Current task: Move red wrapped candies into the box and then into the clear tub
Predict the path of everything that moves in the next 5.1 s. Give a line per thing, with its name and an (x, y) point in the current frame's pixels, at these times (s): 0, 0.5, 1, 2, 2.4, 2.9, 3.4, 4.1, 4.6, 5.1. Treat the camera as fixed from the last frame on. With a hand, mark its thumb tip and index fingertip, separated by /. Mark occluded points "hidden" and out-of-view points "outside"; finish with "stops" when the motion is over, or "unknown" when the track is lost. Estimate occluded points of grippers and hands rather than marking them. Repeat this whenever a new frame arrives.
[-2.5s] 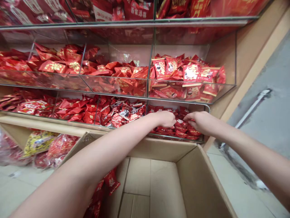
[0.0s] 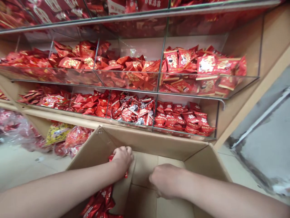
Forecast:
red wrapped candy: (124, 173) (124, 189) (128, 181) (141, 154) (143, 138) (187, 111) (181, 120) hidden hidden hidden
left hand: (125, 163)/(129, 159) (124, 170)/(127, 168) unknown
right hand: (157, 199)/(158, 189) (156, 217)/(158, 204) (158, 216)/(160, 208) (146, 150)/(151, 165) (150, 140)/(150, 154) (190, 108)/(191, 109) (186, 118)/(184, 119) (164, 145)/(164, 142) outside (132, 198)/(131, 200)

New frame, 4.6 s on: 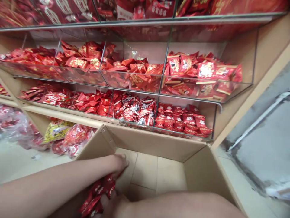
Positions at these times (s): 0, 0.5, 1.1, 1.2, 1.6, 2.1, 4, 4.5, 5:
red wrapped candy: hidden hidden (159, 136) (159, 135) (154, 138) (148, 138) hidden hidden hidden
right hand: outside (133, 195)/(132, 196) (161, 127)/(164, 135) (161, 129)/(164, 139) (157, 132)/(161, 138) (156, 150)/(149, 137) (137, 204)/(137, 202) outside (150, 160)/(147, 162)

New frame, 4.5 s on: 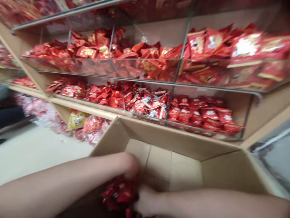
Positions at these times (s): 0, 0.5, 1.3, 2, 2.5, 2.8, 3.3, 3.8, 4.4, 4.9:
red wrapped candy: hidden (155, 161) (161, 132) (156, 133) (154, 139) (156, 138) (155, 128) (171, 127) (190, 106) (191, 108)
red wrapped candy: hidden (148, 123) (147, 139) (151, 118) (153, 120) (156, 119) (150, 150) (153, 149) (160, 149) (162, 142)
left hand: (157, 163)/(155, 164) (146, 125)/(153, 110) (156, 126)/(154, 137) (152, 119)/(157, 120) (152, 123)/(158, 127) (155, 119)/(156, 131) (166, 141)/(162, 147) (167, 138)/(162, 151) (165, 150)/(166, 136) (167, 144)/(163, 131)
right hand: (130, 207)/(126, 208) (162, 154)/(159, 155) (158, 140)/(156, 145) (167, 127)/(160, 130) (161, 140)/(166, 154) (164, 142)/(166, 156) (161, 131)/(160, 131) (175, 110)/(177, 127) (190, 100)/(190, 103) (195, 101)/(196, 103)

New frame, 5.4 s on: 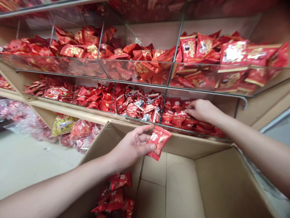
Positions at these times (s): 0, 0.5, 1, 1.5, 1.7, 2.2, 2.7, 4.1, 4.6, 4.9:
red wrapped candy: (158, 142) (162, 142) (164, 144) (164, 164) (170, 164) (178, 150) (190, 107) (195, 106) hidden hidden
left hand: (160, 147)/(155, 129) (158, 144)/(157, 133) (159, 138)/(165, 145) (168, 166)/(159, 156) (171, 160)/(162, 146) (173, 135)/(167, 130) (187, 107)/(185, 107) (192, 109)/(191, 103) (160, 133)/(163, 136) (158, 138)/(164, 137)
right hand: (186, 109)/(188, 111) (165, 133)/(168, 149) (170, 140)/(167, 140) (175, 172)/(163, 147) (191, 173)/(171, 167) (203, 171)/(189, 172) (198, 111)/(196, 112) (204, 112)/(202, 112) outside/(116, 207) unknown

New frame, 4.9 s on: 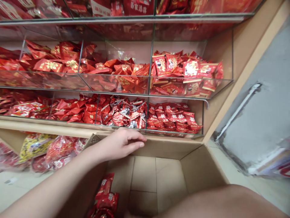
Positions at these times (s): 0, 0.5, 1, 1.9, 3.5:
red wrapped candy: hidden (140, 133) (145, 134) (136, 125) (152, 110)
left hand: (143, 143)/(149, 142) (138, 125)/(144, 124) (148, 132)/(147, 133) (136, 119)/(134, 113) (148, 141)/(150, 143)

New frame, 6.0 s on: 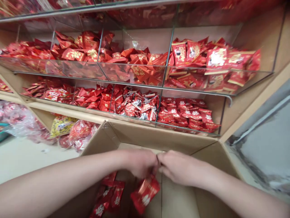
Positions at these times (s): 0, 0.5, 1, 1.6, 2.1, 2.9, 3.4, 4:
red wrapped candy: (149, 188) (161, 152) (164, 171) (168, 150) (161, 132) (166, 138) (172, 141) (170, 135)
red wrapped candy: (140, 202) (145, 195) stops
red wrapped candy: hidden (152, 150) (154, 178) (163, 160) (173, 140) hidden hidden hidden
left hand: (146, 182)/(148, 182) (157, 139)/(154, 139) (153, 169)/(153, 170) (165, 136)/(160, 144) (165, 136)/(159, 127) (170, 148)/(168, 140) (169, 145)/(166, 157) (168, 140)/(165, 151)
right hand: (162, 167)/(161, 169) (164, 152)/(155, 132) (173, 178)/(155, 160) (163, 156)/(157, 136) (163, 144)/(163, 134) (167, 132)/(168, 133) (173, 128)/(173, 138) (175, 125)/(171, 132)

